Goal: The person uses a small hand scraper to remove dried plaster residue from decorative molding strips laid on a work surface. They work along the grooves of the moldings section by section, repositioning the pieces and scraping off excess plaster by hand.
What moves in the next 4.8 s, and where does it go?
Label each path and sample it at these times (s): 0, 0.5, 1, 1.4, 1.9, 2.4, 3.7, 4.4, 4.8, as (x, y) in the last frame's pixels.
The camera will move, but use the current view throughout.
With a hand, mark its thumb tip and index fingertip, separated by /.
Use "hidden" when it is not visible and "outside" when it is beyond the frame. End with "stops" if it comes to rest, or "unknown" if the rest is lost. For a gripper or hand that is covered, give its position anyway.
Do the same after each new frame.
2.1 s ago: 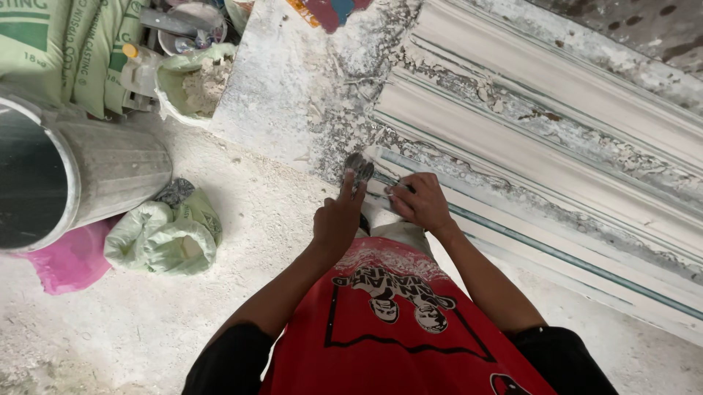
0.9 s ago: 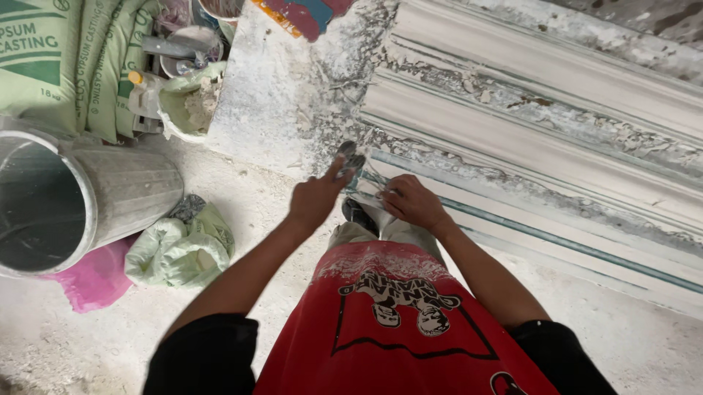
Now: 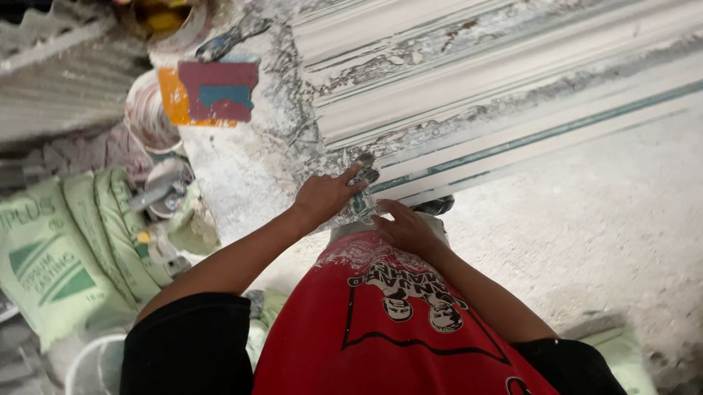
small metal hand scraper: (358, 174) (360, 157) (400, 135) (488, 118) (495, 115) (466, 134) (626, 104) (691, 74) (548, 118)
left hand: (333, 195)/(362, 184) (338, 174)/(367, 168) (384, 154)/(404, 150) (474, 136)/(487, 134) (491, 132)/(496, 131) (444, 149)/(469, 148) (608, 119)/(621, 119) (662, 94)/(669, 97) (531, 137)/(554, 129)
right hand: (379, 230)/(375, 217) (416, 193)/(426, 172) (464, 158)/(499, 136) (460, 165)/(497, 141) (461, 172)/(495, 150) (597, 132)/(637, 108) (590, 153)/(636, 127) (604, 159)/(625, 136) outside

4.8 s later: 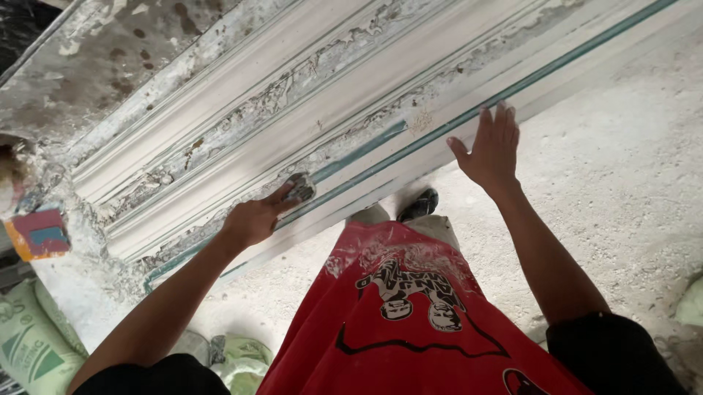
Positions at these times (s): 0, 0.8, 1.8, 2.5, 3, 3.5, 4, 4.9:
small metal hand scraper: (292, 192) (449, 94) (406, 130) (456, 91) (456, 94) (486, 78) (493, 69) (584, 7)
left hand: (275, 214)/(304, 199) (442, 117)/(446, 113) (391, 151)/(414, 143) (436, 116)/(470, 103) (444, 114)/(471, 105) (476, 99)/(495, 98) (472, 91)/(493, 88) (552, 40)/(576, 32)
right hand: (449, 141)/(483, 110) (440, 146)/(485, 113) (433, 149)/(477, 118) (544, 88)/(591, 47) (545, 91)/(593, 47) (546, 91)/(595, 48) (546, 93)/(595, 50) (687, 6)/outside

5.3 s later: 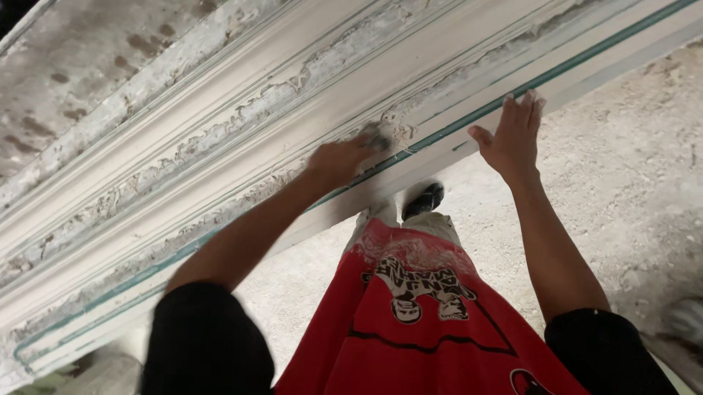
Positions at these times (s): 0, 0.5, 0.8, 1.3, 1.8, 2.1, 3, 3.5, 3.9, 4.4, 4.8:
small metal hand scraper: (371, 140) (357, 160) (415, 122) (475, 97) (445, 105) (473, 96) (449, 108) (486, 86) (555, 45) (512, 69) (626, 7)
left hand: (353, 163)/(382, 152) (340, 177)/(372, 165) (397, 143)/(413, 137) (467, 116)/(471, 114) (423, 133)/(450, 119) (451, 122)/(475, 110) (427, 130)/(456, 113) (485, 104)/(495, 93) (537, 73)/(552, 66) (489, 95)/(513, 81) (622, 28)/(617, 25)
right hand: (467, 131)/(510, 99) (466, 130)/(512, 97) (468, 129)/(515, 91) (471, 131)/(518, 95) (463, 140)/(500, 111) (525, 132)/(543, 105) (568, 95)/(613, 51) (570, 91)/(616, 49) (569, 87)/(616, 45) (560, 91)/(607, 52) (574, 105)/(597, 68)

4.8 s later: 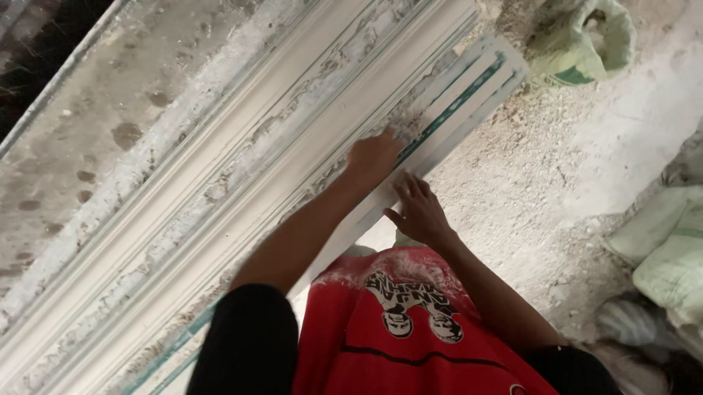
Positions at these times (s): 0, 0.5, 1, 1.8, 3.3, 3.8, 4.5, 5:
small metal hand scraper: (395, 135) (366, 158) (374, 150) (441, 92) (470, 71) (487, 115) (489, 112) (496, 118)
left hand: (397, 152)/(398, 147) (353, 182)/(379, 162) (367, 175)/(384, 161) (442, 104)/(457, 94) (468, 88)/(471, 88) (481, 146)/(497, 118) (504, 135)/(497, 108) (521, 136)/(504, 111)
right hand: (388, 213)/(396, 180) (447, 140)/(469, 100) (446, 142)/(466, 105) (446, 149)/(463, 114) (456, 141)/(474, 109) (524, 85)/(516, 79) (498, 81)/(478, 93) (497, 79)/(472, 98)

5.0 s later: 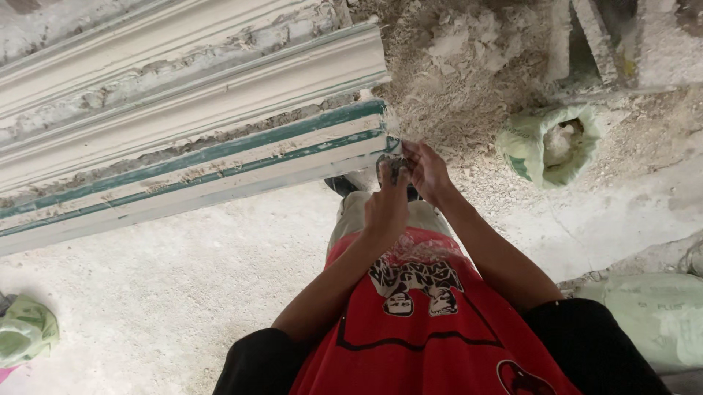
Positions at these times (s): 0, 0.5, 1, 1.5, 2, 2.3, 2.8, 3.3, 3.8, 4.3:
small metal hand scraper: (392, 172) (392, 155) (388, 126) (399, 137) (372, 145) (387, 128) (403, 151) (405, 190) (336, 190) (325, 208)
left hand: (402, 200)/(403, 170) (402, 171)/(400, 142) (403, 153)/(403, 124) (408, 161)/(410, 125) (364, 175)/(382, 151) (389, 151)/(407, 124) (389, 180)/(409, 159) (420, 200)/(419, 167) (340, 181)/(344, 181) (327, 217)/(329, 205)
right hand: (422, 136)/(397, 140) (422, 133)/(397, 135) (426, 130)/(401, 133) (427, 132)/(402, 135) (434, 135)/(418, 138) (441, 132)/(429, 132) (434, 139)/(423, 140) (459, 155)/(453, 153) (443, 172)/(443, 171) (393, 189)/(397, 186)

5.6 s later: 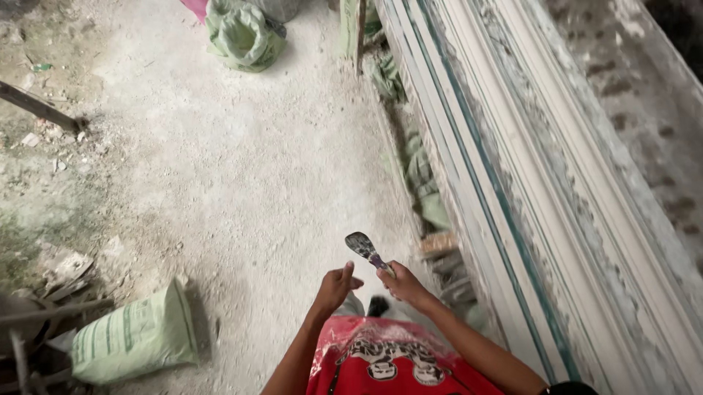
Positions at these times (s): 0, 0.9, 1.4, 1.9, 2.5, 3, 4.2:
small metal hand scraper: (367, 251) (405, 97) (427, 78) (418, 73) (415, 69) (413, 49) (403, 50)
left hand: (353, 260)/(361, 278) (395, 108)/(408, 89) (408, 42)/(421, 29) (406, 0)/(405, 2) (405, 61)/(419, 52) (404, 56)/(414, 40) (384, 39)/(400, 56)
right hand: (375, 270)/(377, 275) (403, 107)/(413, 104) (427, 86)/(436, 85) (415, 79)/(425, 82) (413, 74)/(423, 74) (410, 52)/(420, 53) (409, 137)/(432, 141)

